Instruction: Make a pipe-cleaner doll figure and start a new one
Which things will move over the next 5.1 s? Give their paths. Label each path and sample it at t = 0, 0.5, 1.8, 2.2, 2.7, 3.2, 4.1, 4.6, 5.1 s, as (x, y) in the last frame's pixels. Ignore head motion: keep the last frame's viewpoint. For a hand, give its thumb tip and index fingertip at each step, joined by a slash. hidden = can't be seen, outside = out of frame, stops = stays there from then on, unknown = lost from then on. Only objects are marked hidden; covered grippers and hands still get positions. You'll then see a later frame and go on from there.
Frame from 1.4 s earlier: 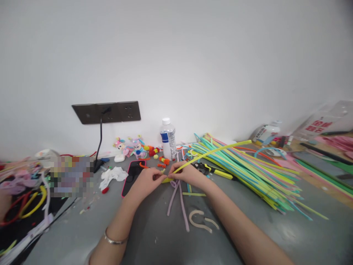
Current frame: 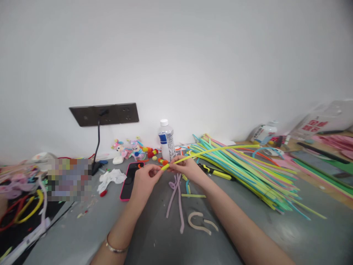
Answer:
yellow pipe cleaner: (208, 152) (213, 150) (216, 170) (216, 158) (213, 160) (196, 200) (206, 154) (193, 150) (183, 152)
short folded yellow pipe cleaner piece: (165, 168) (166, 168) (167, 179) stops
left hand: (162, 170)/(161, 172) (162, 171)/(161, 174) (166, 169)/(164, 181) (169, 173)/(164, 180) (168, 170)/(163, 175) (159, 162)/(156, 166) (167, 171)/(167, 173) (171, 172)/(170, 174) (177, 182)/(173, 180)
right hand: (167, 166)/(171, 165) (168, 166)/(171, 165) (169, 170)/(167, 172) (167, 171)/(167, 172) (167, 169)/(168, 170) (160, 174)/(158, 169) (171, 165)/(171, 166) (173, 166)/(173, 166) (173, 175)/(172, 175)

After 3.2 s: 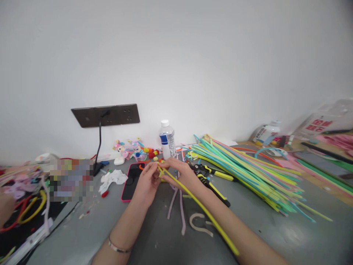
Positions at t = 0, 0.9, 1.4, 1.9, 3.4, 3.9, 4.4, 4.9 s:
yellow pipe cleaner: (197, 202) (207, 155) (194, 151) (184, 153) (190, 192) (194, 152) (187, 156) (181, 155)
left hand: (160, 163)/(157, 167) (168, 172)/(168, 174) (172, 173)/(171, 174) (178, 183)/(174, 181) (160, 162)/(157, 164) (169, 169)/(168, 170) (174, 177)/(176, 181) (178, 180)/(174, 183)
right hand: (161, 175)/(159, 170) (172, 166)/(172, 167) (174, 167)/(174, 167) (174, 176)/(173, 176) (163, 172)/(159, 167) (173, 162)/(172, 164) (174, 172)/(173, 175) (173, 172)/(172, 173)

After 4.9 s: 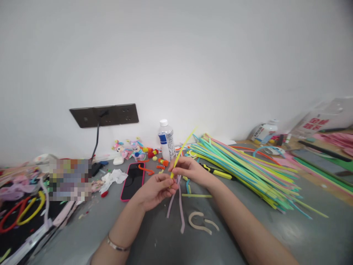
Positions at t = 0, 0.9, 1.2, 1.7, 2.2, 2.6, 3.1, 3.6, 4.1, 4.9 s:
yellow pipe cleaner: (180, 155) (181, 154) (189, 160) (186, 179) (187, 170) (182, 163) (177, 165) (174, 167) (181, 156) (181, 157)
left hand: (177, 179)/(173, 183) (174, 173)/(170, 173) (167, 167)/(164, 165) (163, 164)/(162, 165) (163, 165)/(160, 166) (169, 170)/(165, 172) (174, 181)/(170, 186) (177, 188)/(173, 190) (174, 175)/(169, 172) (169, 168)/(166, 165)
right hand: (172, 171)/(171, 172) (168, 168)/(172, 169) (168, 167)/(172, 167) (167, 171)/(165, 171) (168, 169)/(167, 171) (170, 172)/(172, 171) (171, 184)/(166, 173) (173, 183)/(173, 181) (172, 168)/(173, 168) (172, 164)/(174, 162)

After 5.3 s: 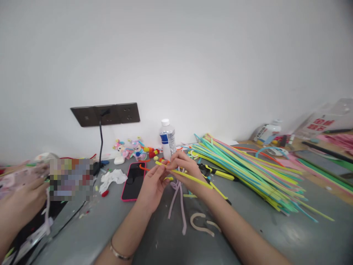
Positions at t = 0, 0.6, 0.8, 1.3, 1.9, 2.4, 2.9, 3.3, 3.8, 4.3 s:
yellow pipe cleaner: (181, 174) (178, 173) (179, 168) (179, 170) (174, 172) (177, 164) (175, 164) (179, 162) (180, 160) (175, 165)
left hand: (165, 165)/(165, 162) (167, 165)/(165, 160) (169, 167)/(168, 163) (175, 174)/(177, 174) (182, 185)/(182, 192) (180, 181)/(181, 184) (177, 176)/(179, 179) (173, 170)/(173, 167) (168, 168)/(167, 166) (165, 166)/(163, 164)
right hand: (167, 168)/(169, 172) (168, 170)/(167, 172) (169, 171)/(170, 172) (174, 177)/(176, 177) (177, 179)/(176, 174) (175, 173)/(179, 173) (172, 170)/(174, 171) (174, 167)/(175, 167) (174, 165)/(174, 165) (171, 163)/(171, 165)

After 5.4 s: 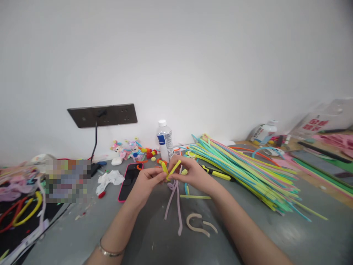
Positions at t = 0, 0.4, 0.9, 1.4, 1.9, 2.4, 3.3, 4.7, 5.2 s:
yellow pipe cleaner: (169, 174) (171, 175) (169, 174) (168, 172) (172, 175) (173, 173) (174, 172) (158, 163) (169, 174)
left hand: (169, 173)/(168, 178) (171, 176)/(171, 179) (170, 174)/(170, 176) (169, 172)/(168, 173) (174, 178)/(174, 180) (173, 178)/(174, 182) (171, 174)/(166, 187) (165, 169)/(163, 168) (174, 181)/(172, 184)
right hand: (167, 176)/(171, 173) (170, 178)/(173, 176) (170, 176)/(173, 176) (171, 177)/(174, 178) (171, 180)/(175, 175) (171, 178)/(171, 175) (171, 171)/(176, 178) (164, 171)/(168, 176) (170, 181)/(173, 176)

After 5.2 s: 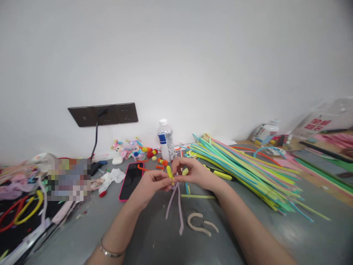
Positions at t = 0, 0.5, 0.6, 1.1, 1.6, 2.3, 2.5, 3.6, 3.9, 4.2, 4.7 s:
yellow pipe cleaner: (170, 173) (174, 176) (174, 174) (173, 169) (164, 173) (158, 176) (158, 175) (160, 171) (160, 171) (160, 171) (159, 162)
yellow pipe cleaner: hidden hidden hidden hidden hidden hidden hidden hidden (262, 150) (239, 148) (223, 145)
left hand: (175, 180)/(173, 183) (173, 179)/(172, 184) (172, 177)/(171, 181) (169, 174)/(170, 173) (161, 176)/(160, 179) (156, 183)/(156, 178) (154, 182)/(155, 178) (157, 170)/(157, 170) (156, 169)/(157, 169) (157, 168)/(157, 169) (159, 165)/(160, 165)
right hand: (171, 180)/(174, 175) (170, 181)/(172, 179) (170, 179)/(171, 178) (169, 171)/(170, 171) (170, 165)/(169, 161) (200, 142)/(198, 143) (211, 144)/(211, 148) unknown

